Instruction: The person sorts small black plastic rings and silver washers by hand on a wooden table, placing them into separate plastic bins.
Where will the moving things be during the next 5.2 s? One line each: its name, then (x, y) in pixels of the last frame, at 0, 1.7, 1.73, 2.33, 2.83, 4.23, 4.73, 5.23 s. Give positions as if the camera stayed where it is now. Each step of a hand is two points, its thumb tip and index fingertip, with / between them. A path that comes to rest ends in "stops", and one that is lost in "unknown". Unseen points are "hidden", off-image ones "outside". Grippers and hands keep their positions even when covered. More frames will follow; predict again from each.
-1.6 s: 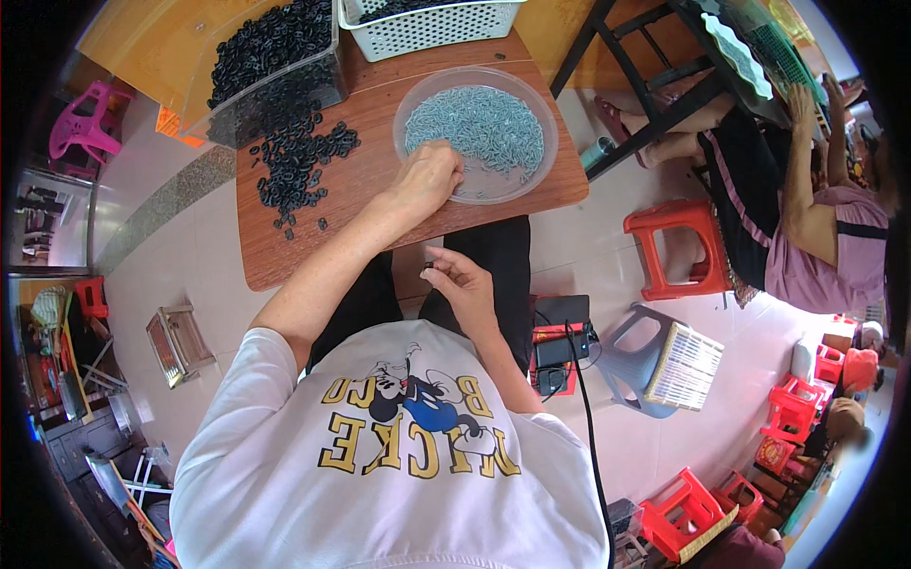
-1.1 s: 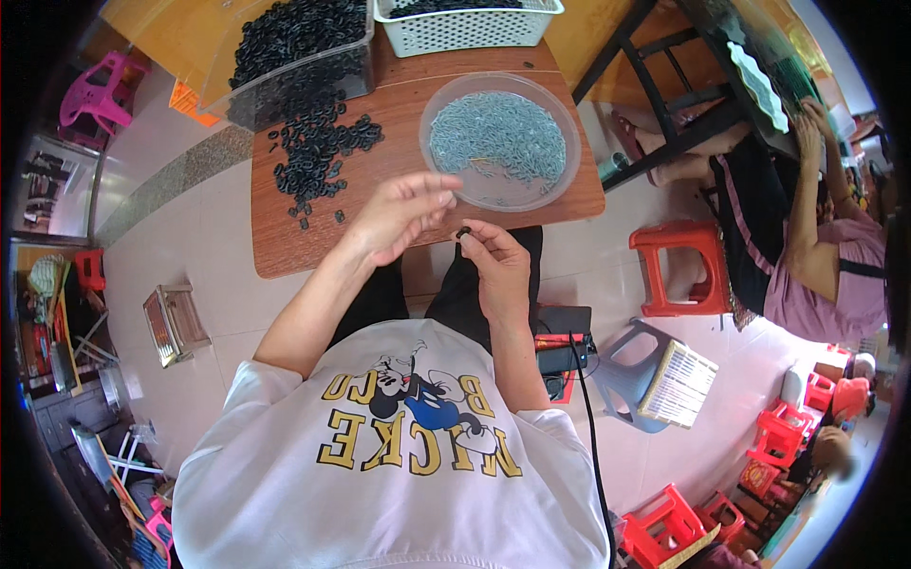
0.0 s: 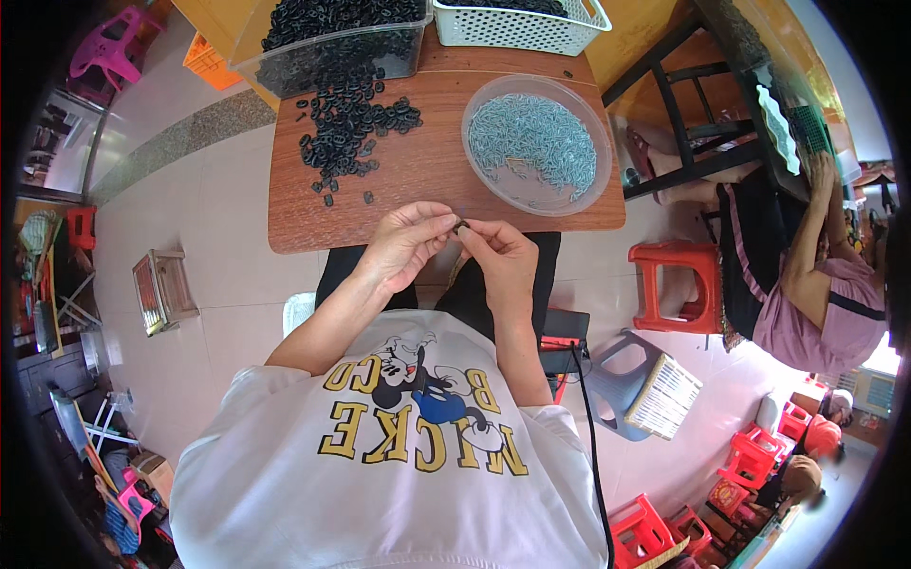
small black plastic oval piece: (458, 223) (447, 231) (448, 230) (458, 226) (455, 228) (455, 208) (443, 210) (445, 213)
small black plastic oval piece: hidden hidden hidden hidden hidden (424, 175) (436, 188) (447, 199)
left hand: (444, 217)/(446, 210) (433, 225)/(437, 214) (433, 227)/(437, 215) (341, 164)/(337, 145) (376, 171)/(382, 149) (423, 183)/(429, 172) (421, 188)/(427, 182) (431, 200)/(437, 190)
right hand: (463, 231)/(464, 224) (452, 239)/(452, 231) (451, 240)/(451, 232) (464, 231)/(464, 223) (460, 232)/(460, 224) (460, 212)/(459, 200) (450, 213)/(450, 205) (452, 216)/(452, 212)

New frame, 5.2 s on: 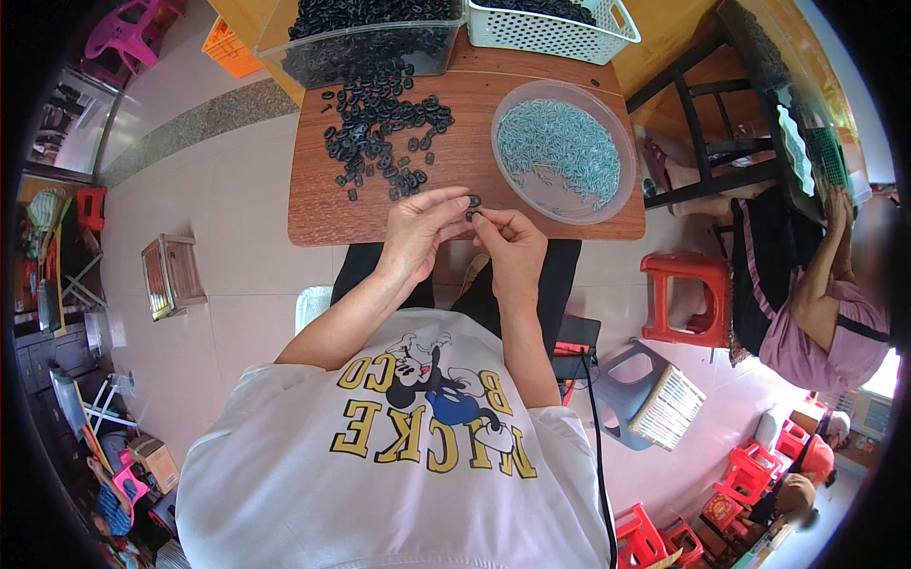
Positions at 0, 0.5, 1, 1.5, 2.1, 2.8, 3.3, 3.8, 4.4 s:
small black plastic oval piece: hidden hidden hidden hidden hidden (439, 184) (505, 264) stops
left hand: (458, 201)/(464, 192) (464, 224)/(469, 202) (458, 227)/(464, 208) (457, 224)/(460, 208) (403, 200)/(407, 175) (411, 174)/(426, 166) (545, 180)/(549, 173) (550, 185)/(555, 181) (541, 165)/(548, 162)
right hand: (478, 219)/(478, 214) (479, 224)/(482, 196) (473, 227)/(475, 204) (473, 223)/(472, 204) (516, 37)/(538, 21) (441, 190)/(448, 183) (507, 267)/(505, 261) stops

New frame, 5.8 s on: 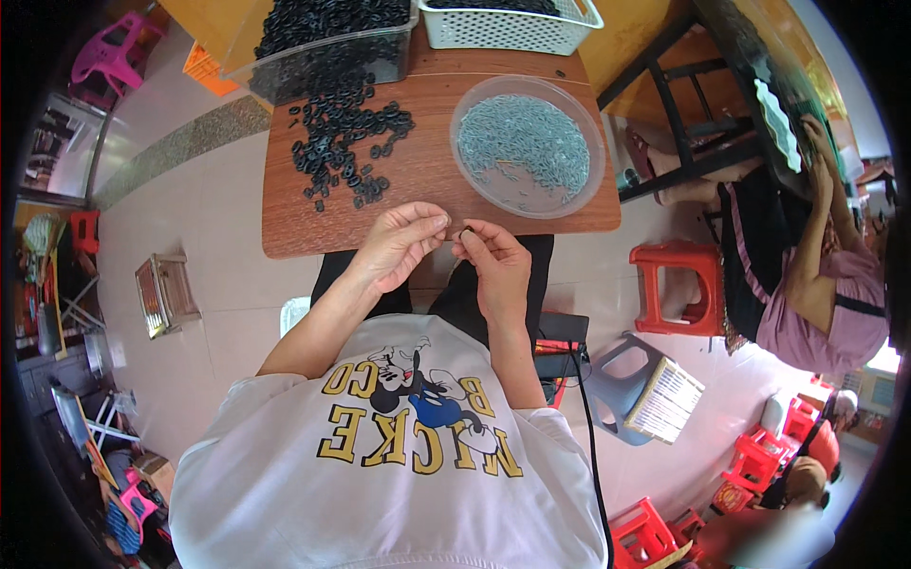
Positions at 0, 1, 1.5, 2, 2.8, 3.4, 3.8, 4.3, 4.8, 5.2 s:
small black plastic oval piece: (464, 232) (445, 237) (425, 250) (417, 249) (409, 236) (411, 215) (401, 196) (406, 201) stops
small black plastic oval piece: hidden hidden hidden hidden hidden (356, 173) (387, 181) (397, 187) (406, 197) (404, 203)
left hand: (437, 218)/(441, 213) (429, 234)/(432, 219) (412, 249)/(413, 234) (407, 252)/(413, 231) (394, 235)/(397, 211) (356, 176)/(350, 166) (372, 187)/(381, 176) (386, 195)/(391, 184) (399, 216)/(405, 193) (395, 217)/(400, 195)
right hand: (468, 235)/(466, 223) (446, 246)/(444, 238) (427, 258)/(426, 251) (417, 255)/(415, 254) (414, 240)/(411, 239) (417, 214)/(415, 206) (408, 197)/(407, 188) (414, 202)/(413, 197) (410, 211)/(410, 183) (408, 218)/(408, 187)

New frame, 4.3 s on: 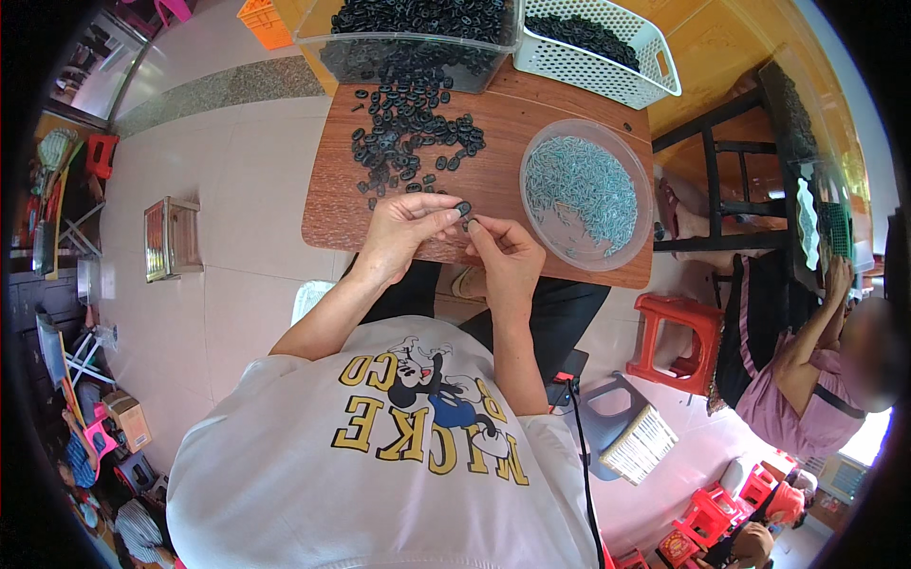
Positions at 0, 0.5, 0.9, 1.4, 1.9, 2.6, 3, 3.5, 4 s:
small black plastic oval piece: (467, 223) (468, 224) (467, 229) (463, 229) (509, 166) hidden hidden hidden hidden
small black plastic oval piece: (463, 208) (468, 220) (467, 227) (463, 226) (509, 166) hidden hidden hidden hidden
small black plastic oval piece: hidden hidden hidden hidden hidden (441, 207) (451, 216) (503, 238) (507, 269)
left hand: (450, 214)/(456, 203) (459, 237)/(468, 215) (455, 238)/(464, 217) (452, 236)/(457, 221) (500, 165)/(506, 153) (413, 163)/(417, 144) (402, 202)/(408, 189) (494, 214)/(503, 204) (573, 212)/(571, 206)
right hand: (475, 227)/(474, 221) (469, 235)/(475, 206) (469, 243)/(475, 212) (465, 238)/(468, 218) (483, 245)/(494, 216) (440, 216)/(445, 201) (452, 222)/(458, 208) (507, 240)/(500, 235) (512, 272)/(510, 263)

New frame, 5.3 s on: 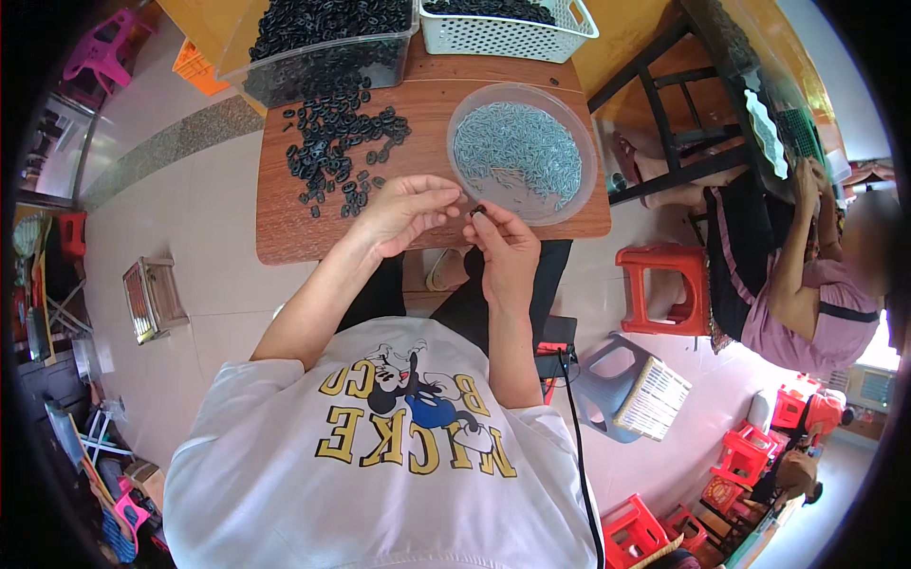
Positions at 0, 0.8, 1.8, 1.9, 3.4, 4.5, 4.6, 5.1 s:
small black plastic oval piece: (477, 211) (447, 221) (438, 231) (439, 233) (437, 208) (436, 213) stops
tiny silver metal pin: (465, 196) (443, 218) hidden hidden hidden hidden hidden hidden
left hand: (452, 193)/(461, 190) (428, 217)/(432, 210) (425, 225)/(429, 208) (427, 227)/(431, 210) (414, 202)/(421, 190) (421, 211)/(424, 192) (421, 211)/(424, 192) (423, 217)/(432, 200)
right hand: (480, 217)/(481, 203) (450, 231)/(450, 211) (438, 238)/(438, 228) (438, 240)/(438, 230) (442, 211)/(442, 201) (440, 216)/(442, 206) (440, 216)/(442, 206) (431, 223)/(436, 194)

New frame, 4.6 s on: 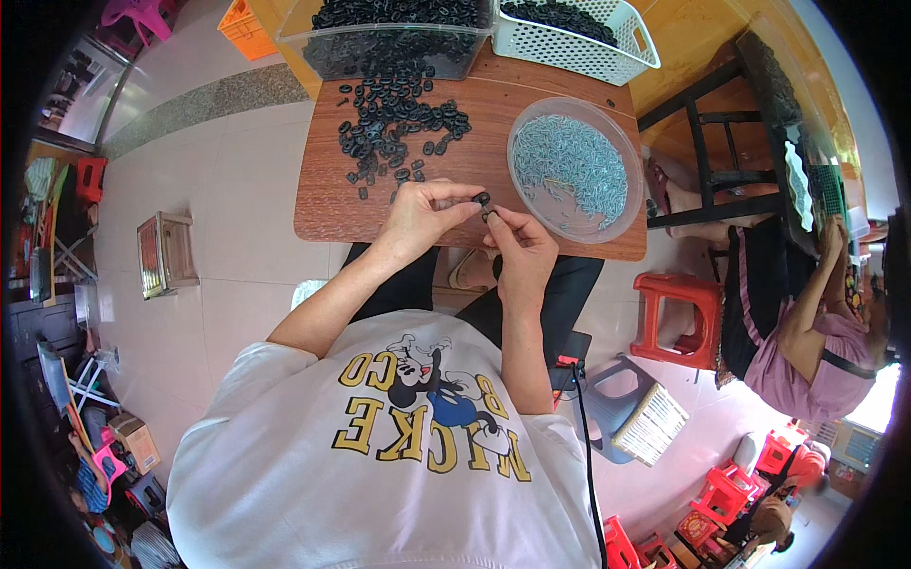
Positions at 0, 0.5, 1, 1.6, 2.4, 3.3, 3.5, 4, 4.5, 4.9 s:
small black plastic oval piece: hidden hidden hidden hidden hidden hidden hidden (436, 165) (483, 231) (491, 290)
left hand: (474, 210)/(478, 192) (475, 216)/(486, 201) (466, 225)/(475, 204) (469, 228)/(480, 208) (471, 225)/(477, 209) (436, 266)/(448, 243) (461, 418)/(509, 415) outside (507, 215)/(516, 208) (569, 202)/(571, 197)
right hand: (492, 218)/(495, 209) (482, 223)/(490, 195) (481, 228)/(483, 202) (480, 231)/(488, 205) (485, 227)/(487, 209) (464, 138)/(463, 128) (437, 166)/(440, 157) (425, 164)/(436, 159) (489, 228)/(482, 212) (494, 293)/(491, 282)

